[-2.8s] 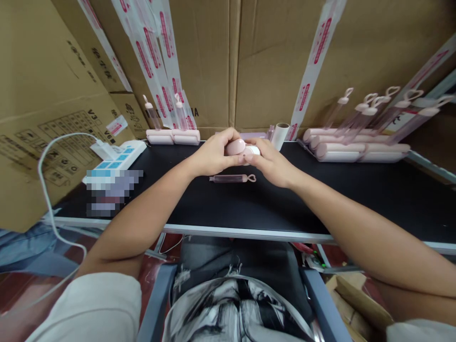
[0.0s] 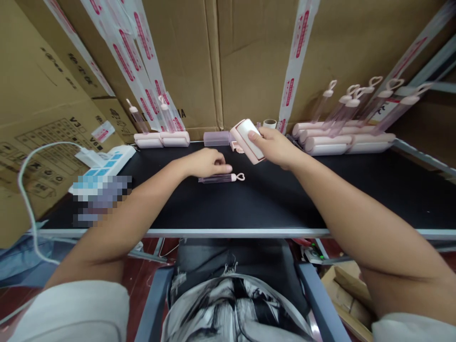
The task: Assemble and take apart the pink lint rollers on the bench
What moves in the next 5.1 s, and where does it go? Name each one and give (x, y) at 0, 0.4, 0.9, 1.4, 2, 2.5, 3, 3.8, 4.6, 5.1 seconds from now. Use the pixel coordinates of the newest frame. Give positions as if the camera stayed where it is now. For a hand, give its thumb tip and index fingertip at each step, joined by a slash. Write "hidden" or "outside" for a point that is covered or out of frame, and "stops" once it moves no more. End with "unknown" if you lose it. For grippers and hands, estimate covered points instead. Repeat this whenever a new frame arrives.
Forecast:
pink lint roller head with white roll: (249, 141) (253, 127) (252, 134) (251, 135) (251, 137) (247, 141) (257, 87) (235, 148) (230, 151) (232, 154)
translucent roller handle with heart loop: (221, 178) (207, 143) (194, 134) (195, 136) (189, 140) (187, 145) (206, 121) (269, 174) (257, 178) (261, 177)
translucent purple roller cover: (217, 139) (217, 139) hidden hidden hidden hidden hidden (214, 141) (222, 144) (227, 151)
left hand: (228, 169)/(224, 166) (220, 146)/(211, 144) (206, 125)/(199, 132) (209, 128)/(201, 132) (213, 131)/(199, 135) (216, 137)/(202, 138) (224, 133)/(221, 125) (213, 145)/(206, 140) (223, 153)/(222, 147) (229, 154)/(224, 160)
right hand: (243, 132)/(252, 144) (263, 104)/(245, 128) (248, 124)/(240, 138) (248, 126)/(241, 138) (244, 131)/(241, 138) (238, 135)/(239, 141) (264, 111)/(266, 102) (237, 137)/(242, 138) (233, 151)/(239, 136) (234, 149)/(237, 145)

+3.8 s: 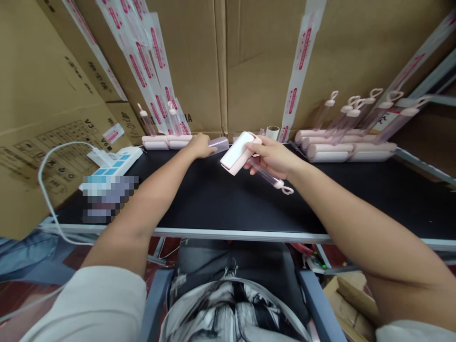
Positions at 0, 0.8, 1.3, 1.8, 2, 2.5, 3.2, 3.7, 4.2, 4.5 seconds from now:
pink lint roller head with white roll: (239, 153) (236, 154) (236, 158) (228, 162) (225, 163) (203, 156) (175, 151) (153, 148) stops
translucent roller handle with heart loop: (271, 178) (261, 181) (265, 180) (263, 166) (234, 138) (195, 132) (162, 128) (137, 125) stops
translucent purple roller cover: (218, 145) (227, 148) (231, 155) (223, 167) (219, 171) (203, 163) (174, 157) (153, 153) stops
pink roller head frame: (237, 151) (237, 151) (237, 151) (237, 151) (237, 151) (237, 151) (237, 151) (237, 151) (252, 148) (250, 151)
left hand: (218, 149)/(211, 144) (227, 157)/(226, 152) (233, 158)/(228, 164) (248, 166)/(253, 161) (227, 147)/(230, 143) (202, 137)/(199, 128) unknown
right hand: (242, 142)/(246, 143) (236, 156)/(243, 142) (238, 153)/(241, 150) (238, 155)/(238, 157) (237, 155)/(234, 160) (234, 160)/(232, 158) (231, 166)/(228, 161) (270, 130)/(268, 127) (259, 141)/(261, 130) (253, 144)/(257, 145)

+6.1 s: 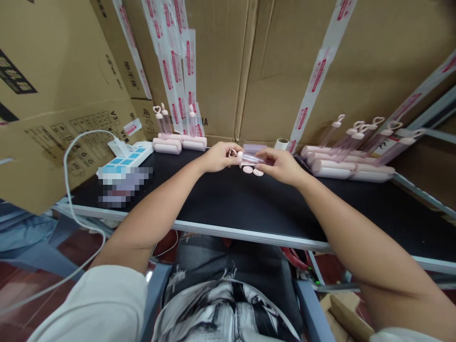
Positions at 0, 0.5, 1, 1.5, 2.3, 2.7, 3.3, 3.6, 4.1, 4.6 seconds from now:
translucent roller handle with heart loop: (249, 158) (251, 165) (251, 164) (249, 163) (249, 166) (249, 166) (247, 167) (246, 168) (244, 171) (245, 172)
left hand: (244, 163)/(243, 157) (244, 169)/(243, 167) (243, 168)/(243, 167) (244, 170)/(241, 167) (242, 173)/(234, 171) (245, 174)/(236, 172) (243, 176)/(234, 173) (243, 176)/(234, 174) (241, 181)/(233, 178) (241, 182)/(240, 178)
right hand: (253, 168)/(254, 162) (249, 169)/(244, 162) (248, 169)/(244, 163) (248, 169)/(244, 161) (248, 170)/(243, 161) (248, 170)/(243, 161) (247, 171)/(242, 162) (247, 172)/(242, 163) (245, 175)/(240, 168) (245, 177)/(240, 172)

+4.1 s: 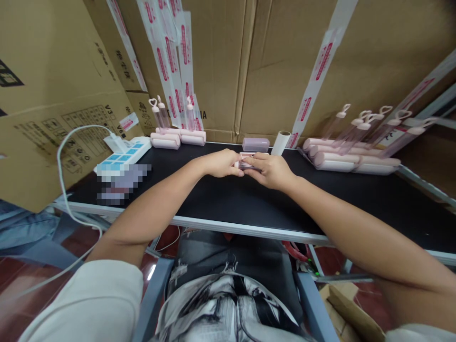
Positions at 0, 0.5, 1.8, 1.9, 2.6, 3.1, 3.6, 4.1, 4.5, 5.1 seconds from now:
translucent roller handle with heart loop: (245, 165) (246, 167) (248, 172) (248, 177) (247, 181) stops
white adhesive paper roll: (281, 142) (281, 142) (279, 145) (279, 144) (280, 144) (260, 141) (233, 152) (237, 143) (238, 139) (243, 142)
round pink end cap: hidden hidden (259, 166) (259, 166) (259, 166) (259, 166) (258, 166) (259, 166) (259, 158) (256, 157)
left hand: (242, 176)/(234, 173) (242, 176)/(241, 172) (242, 177)/(237, 173) (241, 181)/(236, 177) (242, 186)/(239, 178) (253, 162)/(247, 138) (239, 143)/(228, 127) (237, 132)/(224, 120) (234, 127)/(222, 116) (242, 132)/(230, 119)
right hand: (246, 169)/(240, 162) (245, 171)/(241, 167) (278, 138)/(278, 141) (283, 139)/(281, 140) (281, 144)/(282, 138) (268, 133)/(272, 141) (256, 167)/(256, 157) (256, 168)/(256, 168) (254, 162)/(254, 159) (252, 162)/(248, 152)

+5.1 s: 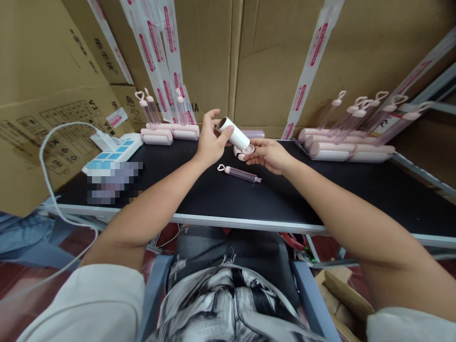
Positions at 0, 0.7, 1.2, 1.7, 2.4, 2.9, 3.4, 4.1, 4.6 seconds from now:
pink roller head frame: (238, 152) (238, 152) (238, 152) (238, 152) (238, 152) (238, 152) (238, 152) (238, 152) (251, 149)
white adhesive paper roll: (235, 135) (238, 139) (236, 131) (233, 132) (239, 143) (239, 146) (238, 145) (237, 137) (230, 134)
round pink end cap: (242, 158) hidden hidden (242, 157) (247, 148) (251, 139) (245, 138) (240, 127) (226, 117)
left hand: (235, 125)/(222, 111) (244, 138)/(231, 116) (250, 144)/(241, 134) (237, 147)/(231, 138) (236, 156)/(237, 143) (234, 160)/(236, 148) (238, 158)/(239, 145) (241, 150)/(235, 128) (237, 138)/(223, 116)
right hand: (246, 155)/(242, 145) (248, 156)/(240, 145) (250, 158)/(243, 130) (255, 161)/(240, 157) (247, 159)/(244, 157) (249, 144)/(257, 148) (245, 148)/(245, 143) (245, 148)/(246, 128) (258, 159)/(255, 146)

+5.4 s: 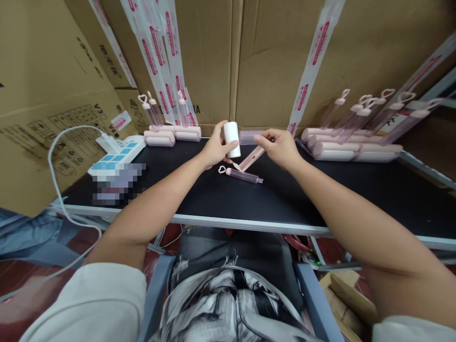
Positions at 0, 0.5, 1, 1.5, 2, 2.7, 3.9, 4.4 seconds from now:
pink roller head frame: (252, 158) (252, 156) (252, 156) (252, 154) (252, 156) (256, 156) (252, 152) (245, 148)
white adhesive paper roll: (232, 140) (238, 143) (243, 144) (244, 144) (243, 148) (244, 149) (246, 145) (237, 144)
round pink end cap: (230, 124) (238, 127) (248, 128) (251, 128) hidden hidden hidden hidden
left hand: (239, 143)/(227, 122) (249, 148)/(234, 123) (249, 147)/(241, 127) (249, 146)/(246, 128) (245, 159)/(248, 128) (250, 157)/(251, 129) (240, 160)/(255, 124) (234, 151)/(244, 119)
right hand: (252, 137)/(258, 144) (251, 135)/(258, 139) (252, 130)/(258, 138) (254, 129)/(251, 134) (258, 134)/(248, 131) (259, 125)/(250, 130) (258, 132)/(254, 130) (259, 129)/(255, 124)

